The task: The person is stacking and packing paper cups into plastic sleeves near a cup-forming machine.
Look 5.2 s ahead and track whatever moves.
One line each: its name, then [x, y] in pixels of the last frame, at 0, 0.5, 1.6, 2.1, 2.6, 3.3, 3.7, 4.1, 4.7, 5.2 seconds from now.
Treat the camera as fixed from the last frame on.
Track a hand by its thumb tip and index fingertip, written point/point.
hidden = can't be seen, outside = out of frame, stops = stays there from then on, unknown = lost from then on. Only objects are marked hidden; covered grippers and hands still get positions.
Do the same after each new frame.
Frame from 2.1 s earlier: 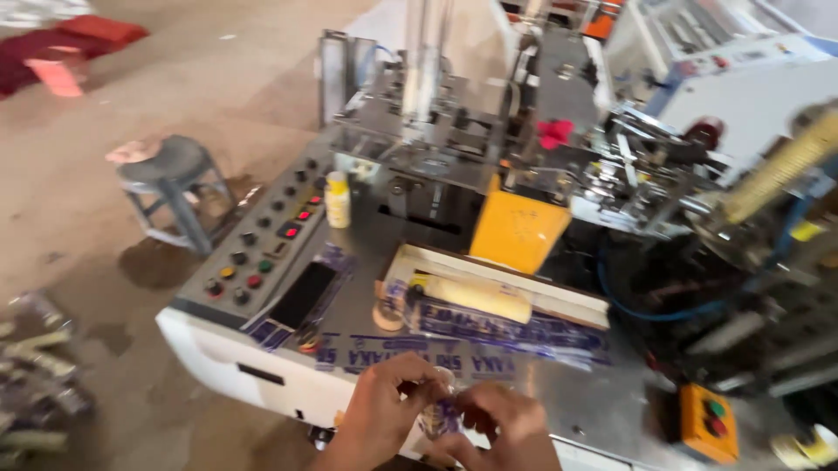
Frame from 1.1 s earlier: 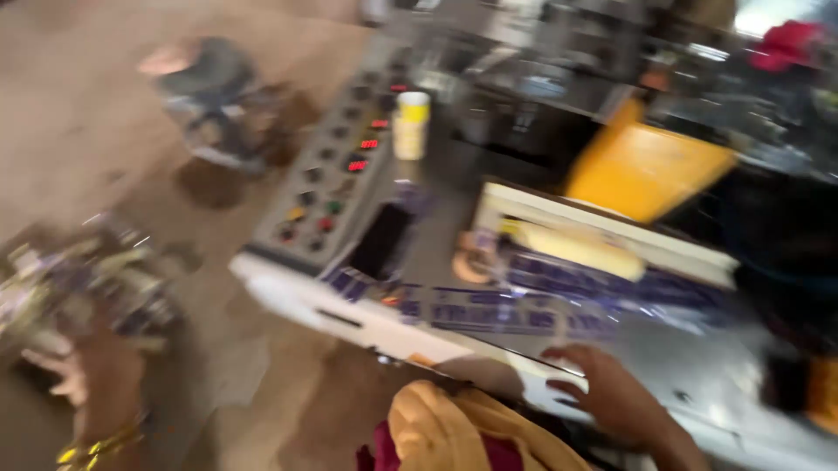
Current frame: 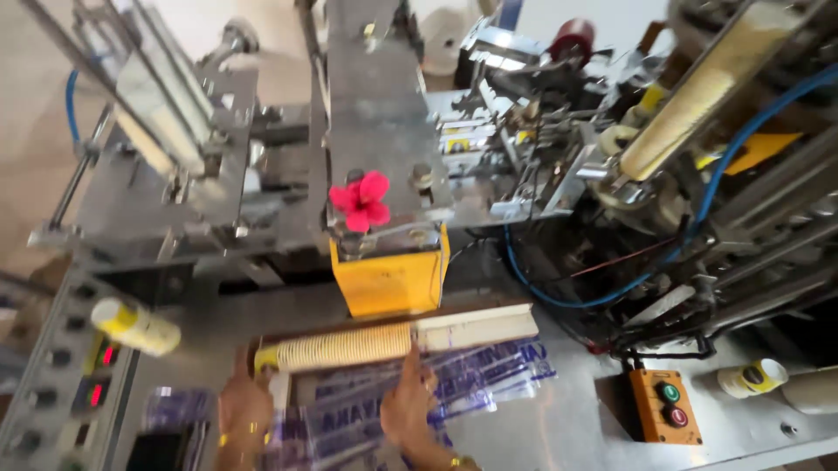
long stack of paper cups: [335, 349] [341, 366] [341, 366] [341, 366] [341, 366] [342, 345] [331, 363] stops
short stack of paper cups: [714, 79] [714, 79] outside [393, 388] [354, 400] [356, 401] [349, 403] [365, 395] [354, 393] [354, 393]
printed clear plastic sleeve: [351, 447] [351, 447] [351, 447] [351, 447] [351, 447] [351, 447] [351, 447] [351, 447] [389, 446] outside
yellow paper cup: hidden hidden hidden hidden [438, 337] [426, 339] [443, 369] [410, 383] hidden hidden
left hand: [271, 368]/[239, 346] [517, 370]/[525, 352] [676, 156]/[703, 64] [375, 412]/[382, 374] [402, 405]/[397, 367] [424, 357]/[418, 326] [355, 391]/[345, 366] [339, 433]/[345, 396] [419, 469]/[396, 407] [304, 409]/[317, 389]
right hand: [402, 390]/[423, 343] [724, 235]/[738, 223] unknown

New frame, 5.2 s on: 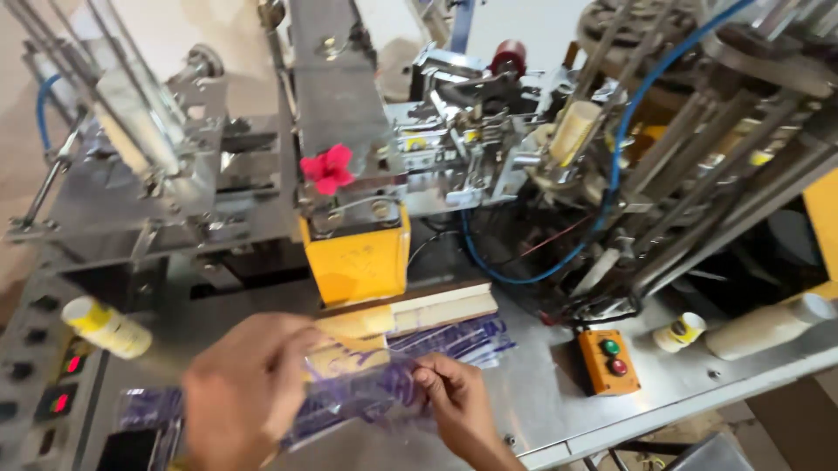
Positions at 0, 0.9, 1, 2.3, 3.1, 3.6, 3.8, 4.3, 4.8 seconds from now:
long stack of paper cups: [343, 324] [343, 324] [343, 324] [343, 324] [343, 324] [343, 324] [343, 324] [343, 324] [316, 330]
printed clear plastic sleeve: [360, 390] [398, 383] [394, 387] [409, 417] [411, 393] [414, 428] [420, 444] [457, 408] [465, 398]
left hand: [302, 342]/[313, 323] [394, 422]/[372, 421] [389, 422]/[365, 427] [387, 395]/[368, 344] [395, 382]/[403, 357] [417, 395]/[414, 372] [427, 398]/[415, 391] [422, 462]/[423, 432] [268, 366]/[267, 322]
right hand: [412, 378]/[407, 381] [405, 400]/[404, 387] [409, 399]/[408, 385] [409, 384]/[422, 362] [430, 370]/[422, 360] [439, 381]/[433, 372] [448, 385]/[437, 383] [517, 357]/[510, 355] [417, 313]/[412, 319]

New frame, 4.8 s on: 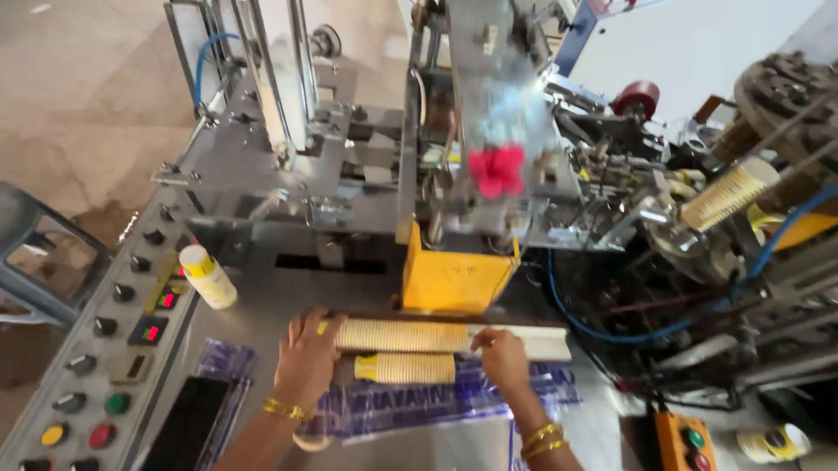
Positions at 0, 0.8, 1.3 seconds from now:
long stack of paper cups: [393, 336] [354, 365] outside
left hand: [335, 356]/[344, 312] [337, 332]/[348, 307] [515, 374]/[539, 334]
right hand: [485, 342]/[478, 346] [533, 440]/[525, 452] [624, 442]/[636, 436]

